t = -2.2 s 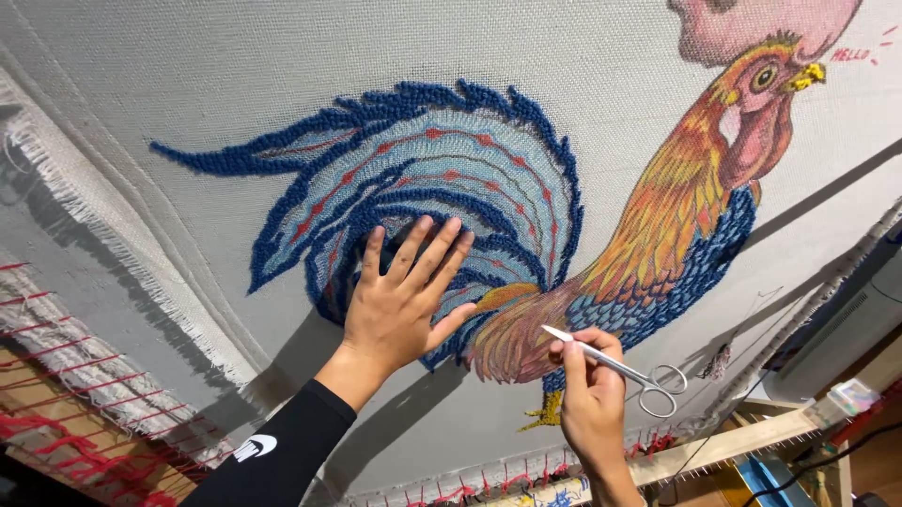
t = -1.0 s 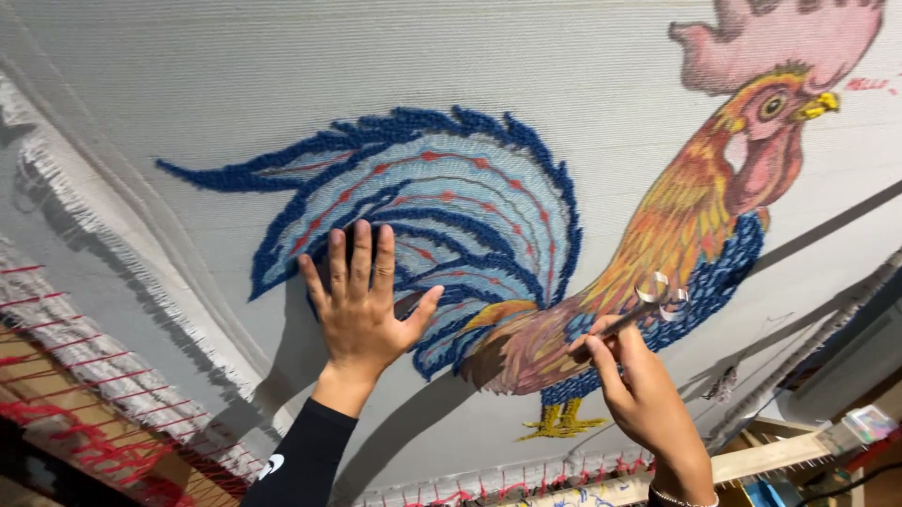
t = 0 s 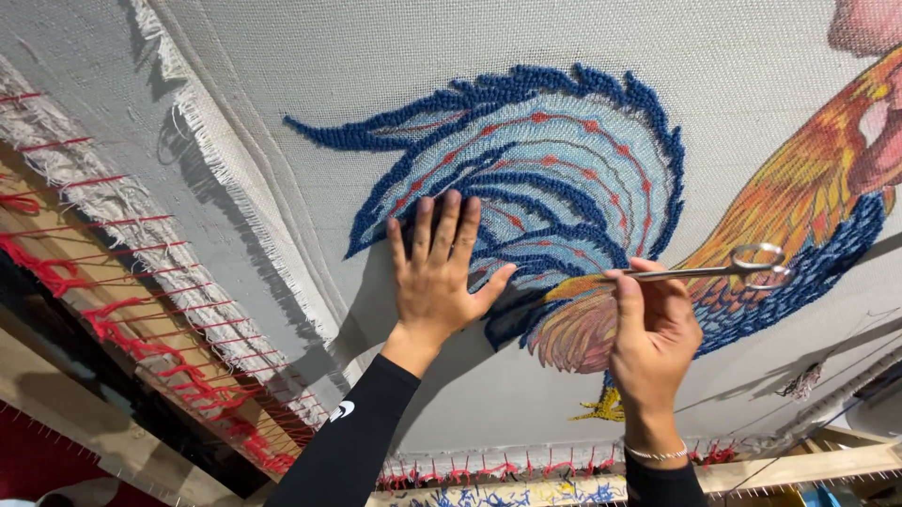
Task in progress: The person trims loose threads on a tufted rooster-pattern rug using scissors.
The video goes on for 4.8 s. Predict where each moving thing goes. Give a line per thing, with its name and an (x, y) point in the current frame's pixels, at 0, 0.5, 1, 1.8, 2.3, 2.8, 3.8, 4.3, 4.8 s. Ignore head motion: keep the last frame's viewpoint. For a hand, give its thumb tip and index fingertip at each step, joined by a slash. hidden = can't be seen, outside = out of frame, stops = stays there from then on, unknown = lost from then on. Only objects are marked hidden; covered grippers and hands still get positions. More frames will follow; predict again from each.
small silver scissors: (698, 272) (572, 263) (508, 265) (501, 258) (507, 260) (511, 260) (571, 300) (724, 299) (681, 278)
left hand: (512, 264)/(472, 199) (481, 263)/(441, 204) (474, 265)/(436, 207) (470, 262)/(446, 210) (472, 262)/(447, 214) (470, 263)/(450, 214) (477, 271)/(454, 221) (543, 295)/(541, 238) (595, 289)/(605, 229)
right hand: (626, 281)/(635, 263) (520, 239)/(519, 225) (464, 222)/(459, 212) (462, 220)/(456, 214) (464, 222)/(460, 216) (468, 224)/(461, 218) (518, 253)/(514, 248) (673, 256)/(681, 247) (635, 241)/(641, 232)

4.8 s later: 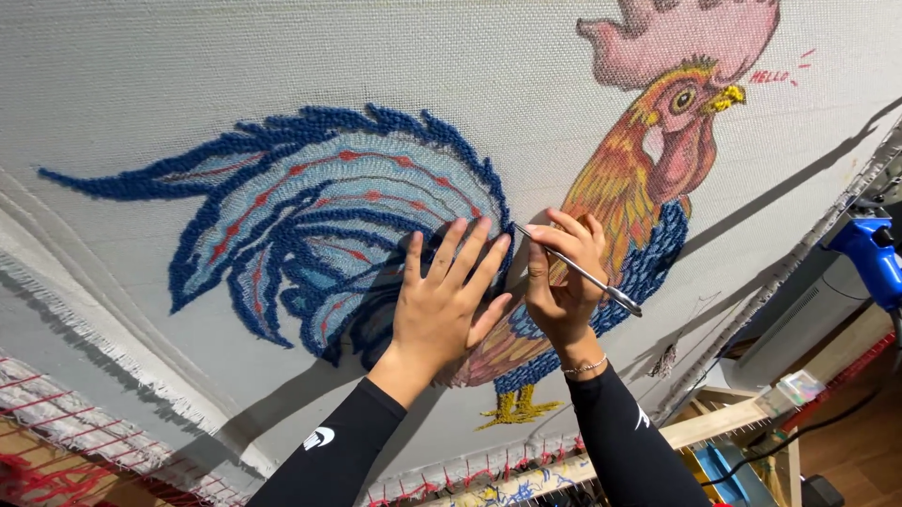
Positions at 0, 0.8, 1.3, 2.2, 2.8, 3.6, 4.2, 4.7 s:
small silver scissors: (579, 270) (584, 275) (611, 282) (570, 323) (531, 327) (490, 312) (488, 307) (478, 302)
left hand: (508, 295)/(504, 236) (511, 287)/(509, 231) (500, 285)/(486, 224) (483, 331)/(481, 281) (444, 320)/(426, 275) (440, 312)/(423, 262) stops
right hand: (533, 242)/(536, 233) (535, 246)/(537, 238) (561, 253)/(562, 244) (530, 295)/(532, 287) (493, 299)/(494, 292) (450, 281)/(449, 270) (448, 277)/(448, 265) (441, 270)/(438, 259)

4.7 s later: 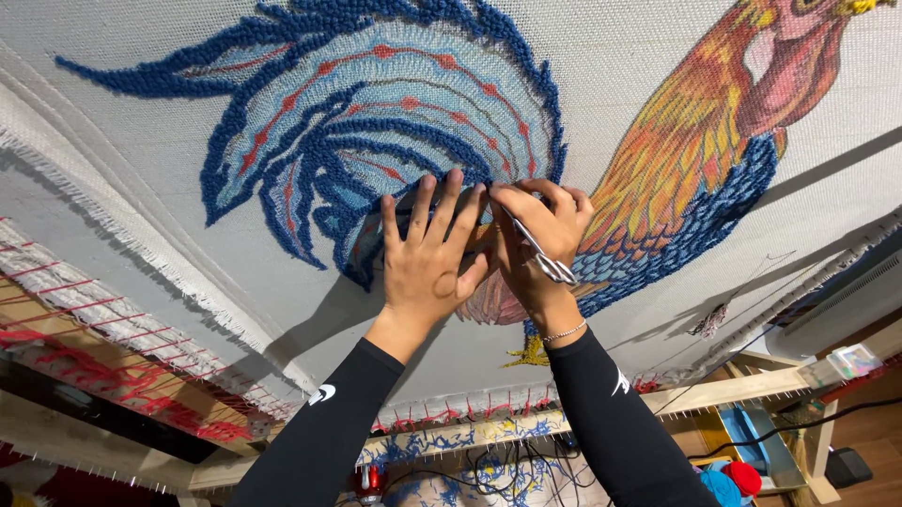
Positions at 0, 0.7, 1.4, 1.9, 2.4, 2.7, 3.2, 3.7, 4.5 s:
small silver scissors: (534, 244) (586, 265) (580, 298) (599, 291) (663, 327) (670, 341) (664, 329) (649, 159) (568, 80)
left hand: (485, 251)/(479, 189) (429, 287)/(382, 248) (423, 272)/(376, 223) (405, 265)/(353, 214) (447, 183)/(447, 103) (485, 153)/(508, 58) (502, 123)/(522, 9) (490, 116)/(501, 13) (484, 98)/outside
right hand: (496, 204)/(495, 190) (533, 238)/(532, 225) (530, 279)/(530, 266) (553, 276)/(544, 266) (617, 305)/(604, 293) (625, 316)/(610, 303) (617, 300)/(604, 287) (586, 121)/(585, 103) (510, 33)/(513, 13)

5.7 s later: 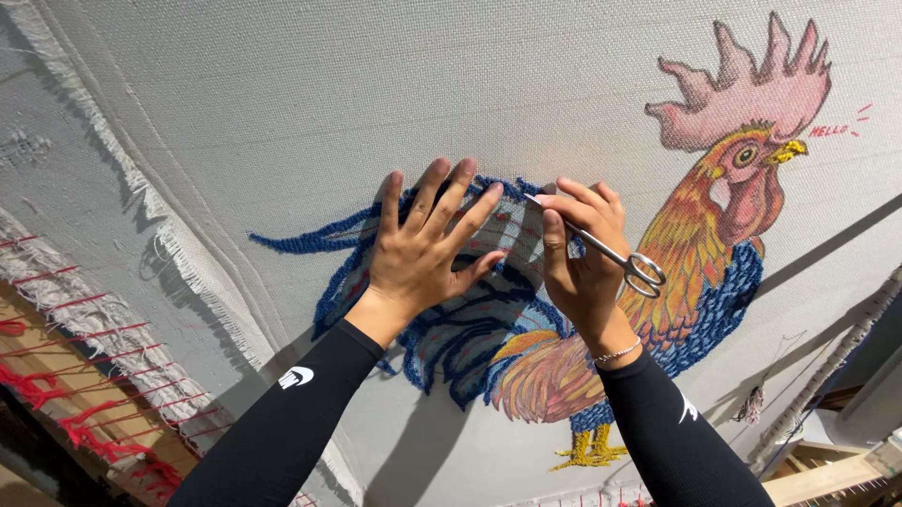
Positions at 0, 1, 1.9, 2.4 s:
small silver scissors: (599, 245) (595, 244) (757, 332) (752, 362)
left hand: (503, 252)/(497, 185) (518, 260)/(518, 195) (582, 298)/(593, 220) (520, 386)/(558, 340)
right hand: (547, 213)/(548, 203) (544, 213)/(543, 202) (715, 301)/(689, 295) (725, 342)/(685, 344)

